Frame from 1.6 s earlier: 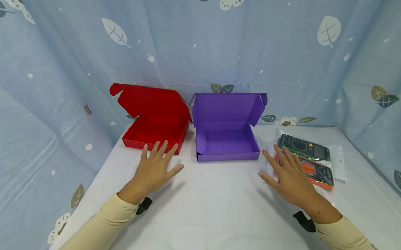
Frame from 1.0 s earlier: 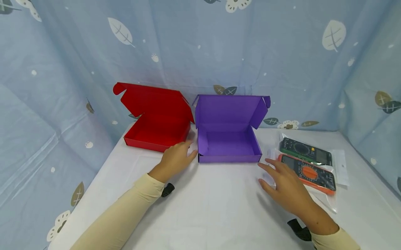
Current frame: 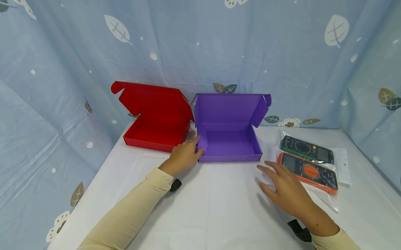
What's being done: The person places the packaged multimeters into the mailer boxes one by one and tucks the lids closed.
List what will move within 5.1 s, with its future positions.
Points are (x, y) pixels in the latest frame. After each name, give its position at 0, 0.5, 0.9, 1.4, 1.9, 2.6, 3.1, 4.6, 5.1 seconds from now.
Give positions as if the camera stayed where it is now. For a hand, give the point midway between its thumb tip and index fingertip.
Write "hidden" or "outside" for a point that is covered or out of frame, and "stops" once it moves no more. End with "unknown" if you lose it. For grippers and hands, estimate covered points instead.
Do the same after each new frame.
purple mailer box: (229, 136) (228, 139) (227, 141) (226, 144) (225, 149) (225, 158) stops
orange multimeter in plastic bag: (308, 172) (308, 172) (308, 172) (306, 171) (305, 171) (305, 171) (306, 174) (294, 180) (277, 176)
left hand: (200, 143) (198, 146) (196, 150) (195, 153) (193, 158) (191, 169) (190, 169) (189, 166) (189, 165)
right hand: (258, 177) (268, 170) (283, 168) (291, 168) (294, 170) (296, 171) (296, 174) (285, 182) (269, 180)

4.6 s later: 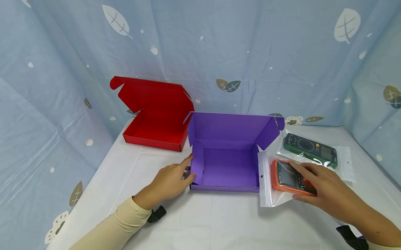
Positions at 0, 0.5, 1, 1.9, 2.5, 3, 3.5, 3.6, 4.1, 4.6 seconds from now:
orange multimeter in plastic bag: (302, 181) (285, 177) (264, 173) (246, 167) (240, 165) (237, 161) (235, 159) stops
right hand: (290, 182) (274, 180) (253, 175) (235, 170) (228, 168) (227, 164) (225, 162) stops

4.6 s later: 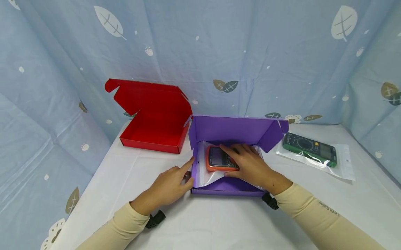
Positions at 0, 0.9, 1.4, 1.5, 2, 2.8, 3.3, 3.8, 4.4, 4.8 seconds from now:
left hand: (191, 169) (191, 169) (192, 169) (192, 168) (192, 169) (192, 169) (192, 169) (192, 169) (184, 154) (191, 142)
right hand: (222, 162) (219, 167) (220, 167) (220, 167) (226, 163) (260, 153) (295, 137) (278, 139) (274, 143) (274, 143)

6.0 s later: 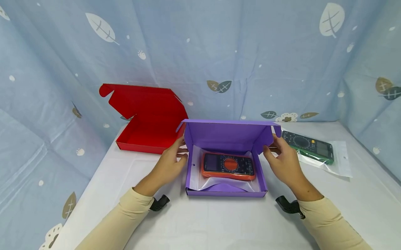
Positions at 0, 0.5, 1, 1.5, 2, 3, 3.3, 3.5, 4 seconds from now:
right hand: (266, 142) (266, 142) (265, 142) (263, 143) (263, 145) (261, 147) (261, 148) (261, 148) (261, 151)

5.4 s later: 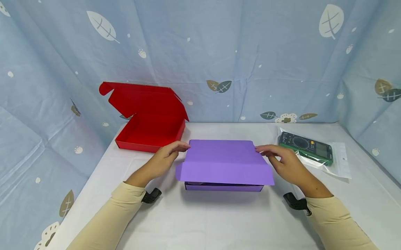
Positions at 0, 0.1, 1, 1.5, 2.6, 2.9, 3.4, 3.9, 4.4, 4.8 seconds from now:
left hand: (182, 150) (183, 150) (191, 160) (190, 163) (191, 166) (191, 167) (191, 179) (191, 190) (189, 195) (189, 193)
right hand: (263, 154) (262, 154) (255, 161) (254, 164) (252, 167) stops

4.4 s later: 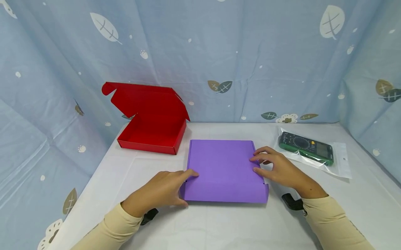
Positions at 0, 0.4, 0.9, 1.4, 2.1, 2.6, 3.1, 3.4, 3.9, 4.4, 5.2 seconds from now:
left hand: (190, 194) (190, 192) (189, 191) (190, 191) (193, 186) (193, 182) stops
right hand: (252, 168) (252, 168) (252, 168) (252, 168) (252, 168) (253, 171) (254, 187) (256, 195) stops

